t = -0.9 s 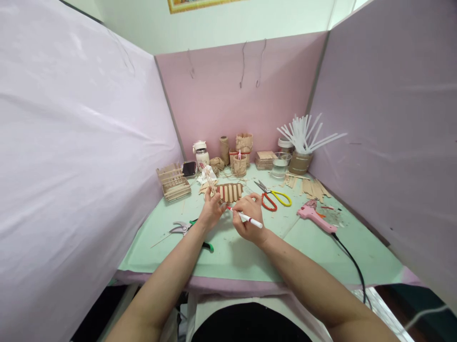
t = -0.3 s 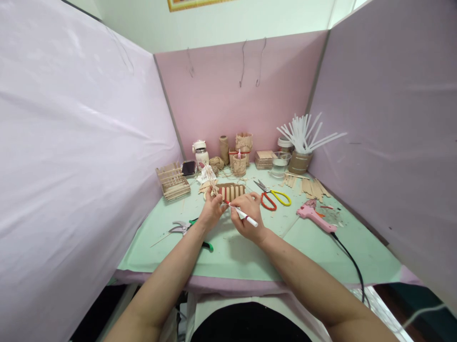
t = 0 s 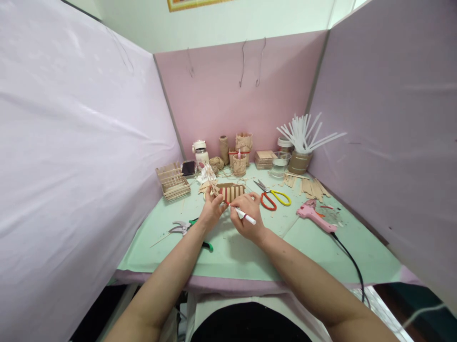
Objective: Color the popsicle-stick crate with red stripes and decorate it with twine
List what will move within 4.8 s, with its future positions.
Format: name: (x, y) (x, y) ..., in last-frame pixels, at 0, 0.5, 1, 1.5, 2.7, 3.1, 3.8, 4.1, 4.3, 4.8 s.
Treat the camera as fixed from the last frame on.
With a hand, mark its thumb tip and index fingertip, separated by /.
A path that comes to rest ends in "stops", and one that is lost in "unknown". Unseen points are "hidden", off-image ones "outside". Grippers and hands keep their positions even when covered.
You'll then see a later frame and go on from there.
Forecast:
white marker with red tip: (244, 215) (245, 215) (246, 215) (247, 214) (253, 216) (251, 215) (254, 213) stops
left hand: (223, 194)/(215, 182) (224, 193)/(215, 182) (225, 195)/(216, 182) (225, 195)/(217, 183) (214, 190)/(227, 188) (218, 193)/(225, 187) (228, 202)/(221, 180) stops
right hand: (233, 207)/(231, 209) (233, 206)/(232, 208) (235, 206)/(233, 208) (235, 205)/(233, 206) (242, 206)/(238, 204) stops

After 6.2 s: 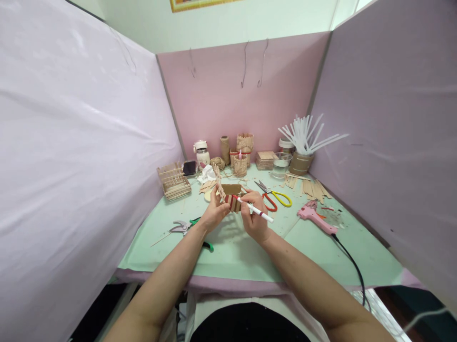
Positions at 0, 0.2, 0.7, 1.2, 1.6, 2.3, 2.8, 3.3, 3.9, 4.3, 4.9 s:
white marker with red tip: (256, 210) (255, 210) (257, 211) (259, 208) (258, 211) (244, 216) stops
left hand: (230, 204)/(221, 180) (230, 203)/(221, 180) (231, 204)/(219, 181) (232, 206)/(218, 182) (225, 196)/(219, 182) stops
right hand: (244, 203)/(240, 202) (242, 203)/(239, 202) (245, 205)/(241, 203) (247, 202)/(243, 202) (246, 205)/(241, 202) (233, 208)/(230, 207) stops

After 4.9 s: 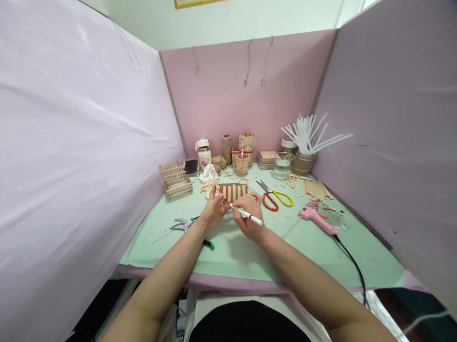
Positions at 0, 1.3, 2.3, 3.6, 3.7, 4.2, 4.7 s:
white marker with red tip: (248, 215) (248, 214) (246, 212) (245, 211) (246, 212) (249, 211) (255, 208)
left hand: (225, 193)/(223, 184) (228, 194)/(217, 180) (228, 193)/(214, 180) (228, 193)/(215, 180) (228, 193)/(215, 181) (227, 194)/(216, 181) (228, 195)/(224, 184)
right hand: (235, 206)/(232, 208) (236, 204)/(234, 206) (236, 204)/(234, 206) (235, 204)/(234, 209) (235, 204)/(235, 208) (237, 204)/(236, 209) (244, 199)/(242, 198)

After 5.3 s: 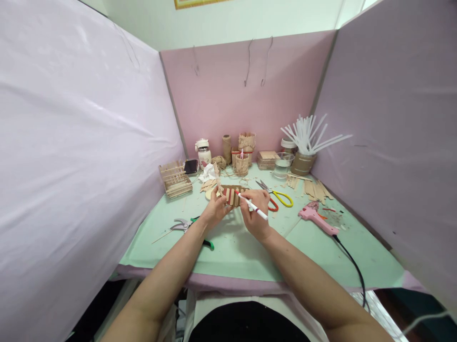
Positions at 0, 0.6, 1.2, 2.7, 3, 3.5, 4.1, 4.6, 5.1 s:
right hand: (243, 198)/(240, 198) (240, 202)/(239, 208) (242, 200)/(239, 201) (243, 199)/(240, 200) (242, 201)/(240, 207) (242, 200)/(241, 205) (242, 198)/(239, 199) (241, 198)/(239, 201) (240, 200)/(239, 204)

